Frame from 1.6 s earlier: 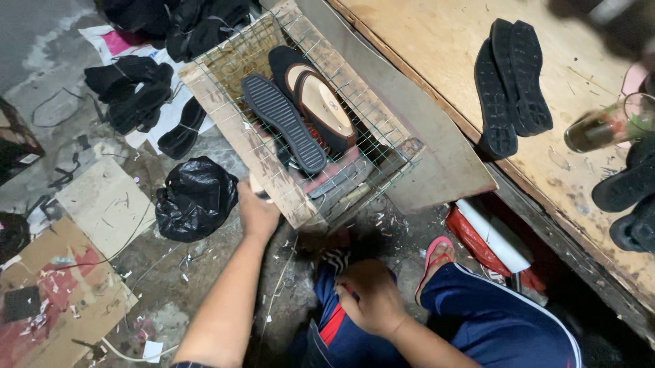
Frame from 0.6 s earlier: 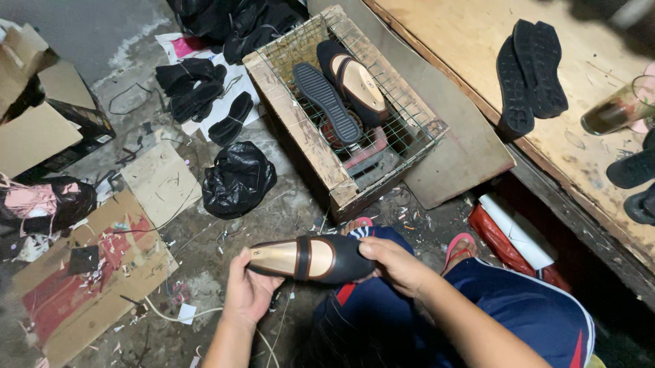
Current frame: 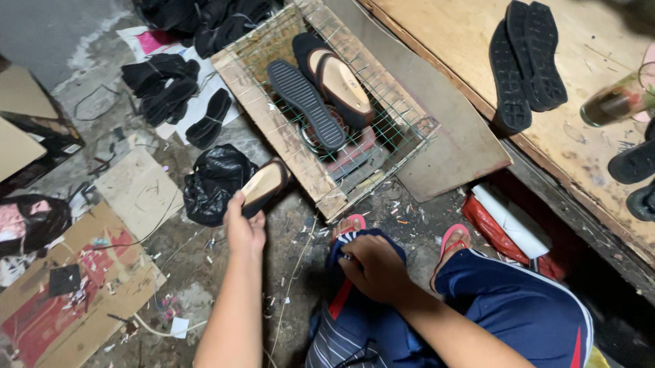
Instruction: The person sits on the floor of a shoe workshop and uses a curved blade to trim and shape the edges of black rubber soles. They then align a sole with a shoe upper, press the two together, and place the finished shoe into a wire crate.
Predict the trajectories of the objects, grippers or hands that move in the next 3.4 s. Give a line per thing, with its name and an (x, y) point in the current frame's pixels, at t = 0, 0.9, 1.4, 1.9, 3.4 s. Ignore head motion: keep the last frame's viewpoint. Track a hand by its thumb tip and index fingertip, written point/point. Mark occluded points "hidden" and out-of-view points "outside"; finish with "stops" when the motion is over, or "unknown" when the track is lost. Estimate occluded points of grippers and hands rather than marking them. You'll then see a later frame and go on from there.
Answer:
black shoe upper with brown strap on a last: (262, 187) (279, 175) (276, 171) (273, 167) (449, 318)
left hand: (238, 190)/(243, 193) (271, 158)/(273, 160) (269, 154)/(268, 157) (265, 153)/(265, 157) (368, 281)/(378, 264)
right hand: (342, 264)/(346, 253) (358, 261)/(358, 248) (358, 260)/(359, 248) (358, 259)/(359, 248) (428, 342)/(458, 270)

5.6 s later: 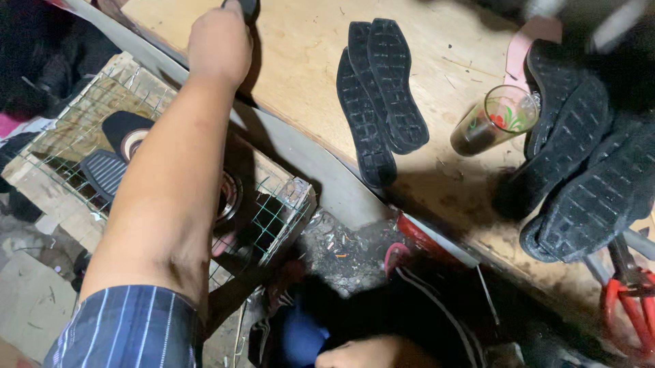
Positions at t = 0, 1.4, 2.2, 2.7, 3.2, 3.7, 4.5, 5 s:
black ribbed rubber sole: (105, 174) (67, 225) outside outside (173, 272) hidden hidden hidden
black ribbed rubber sole: (246, 10) (173, 337) (145, 193) (140, 195) (141, 201) stops
left hand: (247, 25)/(232, 15) (89, 253)/(96, 231) outside outside/(98, 353) (198, 258)/(186, 246) (202, 216)/(203, 207) (195, 211)/(201, 204) (174, 213)/(185, 205)

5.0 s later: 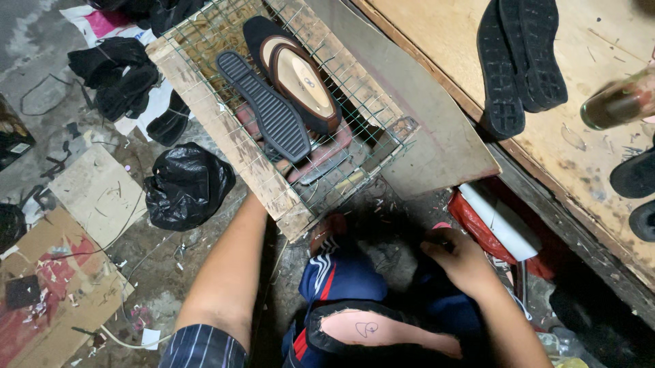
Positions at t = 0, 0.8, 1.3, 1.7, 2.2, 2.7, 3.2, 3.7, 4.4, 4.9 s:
black shoe upper with brown strap on a last: (384, 332) (384, 332) (384, 332) (384, 332) (384, 332) (384, 332) (384, 332) (393, 335) (326, 367) (311, 336)
black ribbed rubber sole: hidden (224, 163) hidden hidden hidden hidden (228, 261) (584, 367) (455, 363) (357, 337)
left hand: (266, 136)/(274, 132) (237, 148)/(254, 145) (244, 140)/(268, 134) (249, 139)/(270, 130) (246, 141)/(265, 138) (234, 152)/(255, 146) (187, 284)/(203, 261) (336, 304)/(316, 284) (326, 356)/(327, 294) (295, 341)/(308, 283)
right hand: (428, 248)/(431, 240) (426, 251)/(430, 248) (425, 251)/(430, 244) (425, 251)/(429, 244) (425, 252)/(430, 249) (427, 252)/(431, 248) (401, 324)/(398, 263) outside outside/(462, 352) (376, 345)/(365, 320)

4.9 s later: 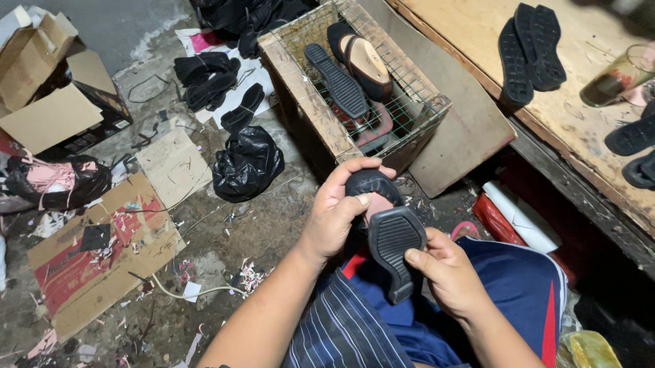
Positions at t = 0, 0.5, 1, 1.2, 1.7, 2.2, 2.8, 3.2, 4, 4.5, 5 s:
black shoe upper with brown strap on a last: (375, 199) (367, 186) (368, 185) (369, 185) (369, 187) (364, 190) (454, 237) (447, 272) (433, 280) (447, 261) (454, 269)
black ribbed rubber sole: (395, 248) (384, 230) (385, 230) (385, 230) (384, 233) (382, 238) (440, 260) (452, 246) (439, 263) (438, 281) (449, 292)
left hand: (364, 199)/(375, 166) (386, 212)/(380, 168) (385, 203)/(381, 169) (384, 204)/(381, 169) (382, 203)/(381, 173) (379, 204)/(376, 174) (365, 209)/(378, 202) (379, 216)/(393, 224) (388, 229)/(384, 217) (413, 268)/(393, 227) (411, 286)/(413, 258)
right hand: (411, 252)/(403, 238) (401, 238)/(395, 227) (401, 237)/(396, 224) (400, 236)/(395, 224) (399, 240)/(393, 226) (397, 242)/(390, 227) (473, 328)/(502, 263) (506, 288)/(526, 250) (487, 316)/(512, 280) (472, 332)/(501, 305) (476, 341)/(509, 310)

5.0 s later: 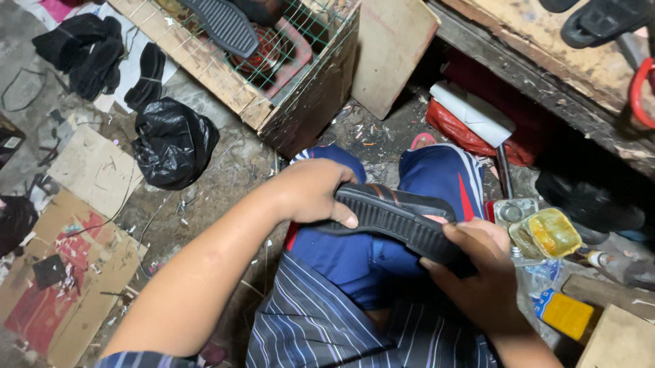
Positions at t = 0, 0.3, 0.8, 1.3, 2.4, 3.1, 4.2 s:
black shoe upper with brown strap on a last: (394, 197) (448, 199) (424, 216) (373, 203) (376, 221) (367, 228) (371, 203)
black ribbed rubber sole: (394, 223) (447, 232) (409, 269) (378, 259) (380, 263) (369, 273) (354, 225)
left hand: (352, 230)/(352, 198) (412, 269)/(390, 229) (444, 148)/(458, 160) (360, 175)/(388, 179) (368, 212)/(394, 198) (379, 266)/(377, 203) (335, 235)/(332, 196)
right hand: (430, 262)/(454, 224) (479, 252)/(508, 208) (472, 267)/(478, 239) (409, 244)/(409, 211) (408, 252)/(408, 226) (392, 265)/(394, 237) (345, 236)/(347, 213)

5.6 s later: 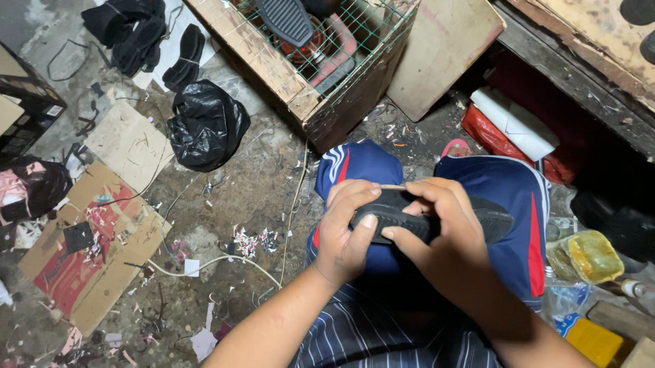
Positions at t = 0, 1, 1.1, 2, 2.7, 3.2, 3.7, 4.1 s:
black shoe upper with brown strap on a last: (425, 208) (419, 202) (418, 202) (425, 210) (423, 202) (442, 204) (449, 206) (449, 208)
black ribbed rubber sole: (399, 226) (409, 228) (408, 228) (397, 233) (402, 224) (439, 230) (450, 233) (454, 235)
left hand: (372, 218)/(374, 194) (366, 210)/(371, 187) (365, 212)/(371, 188) (385, 230)/(378, 193) (386, 215)/(381, 197) (404, 225)/(423, 189) (439, 227)/(432, 191) (438, 229)/(430, 192)
right hand: (389, 232)/(412, 190) (428, 231)/(442, 225) (428, 231)/(441, 225) (407, 232)/(414, 222) (414, 227)/(437, 187) (461, 233)/(474, 207) (467, 230)/(487, 207) (474, 232)/(491, 219)

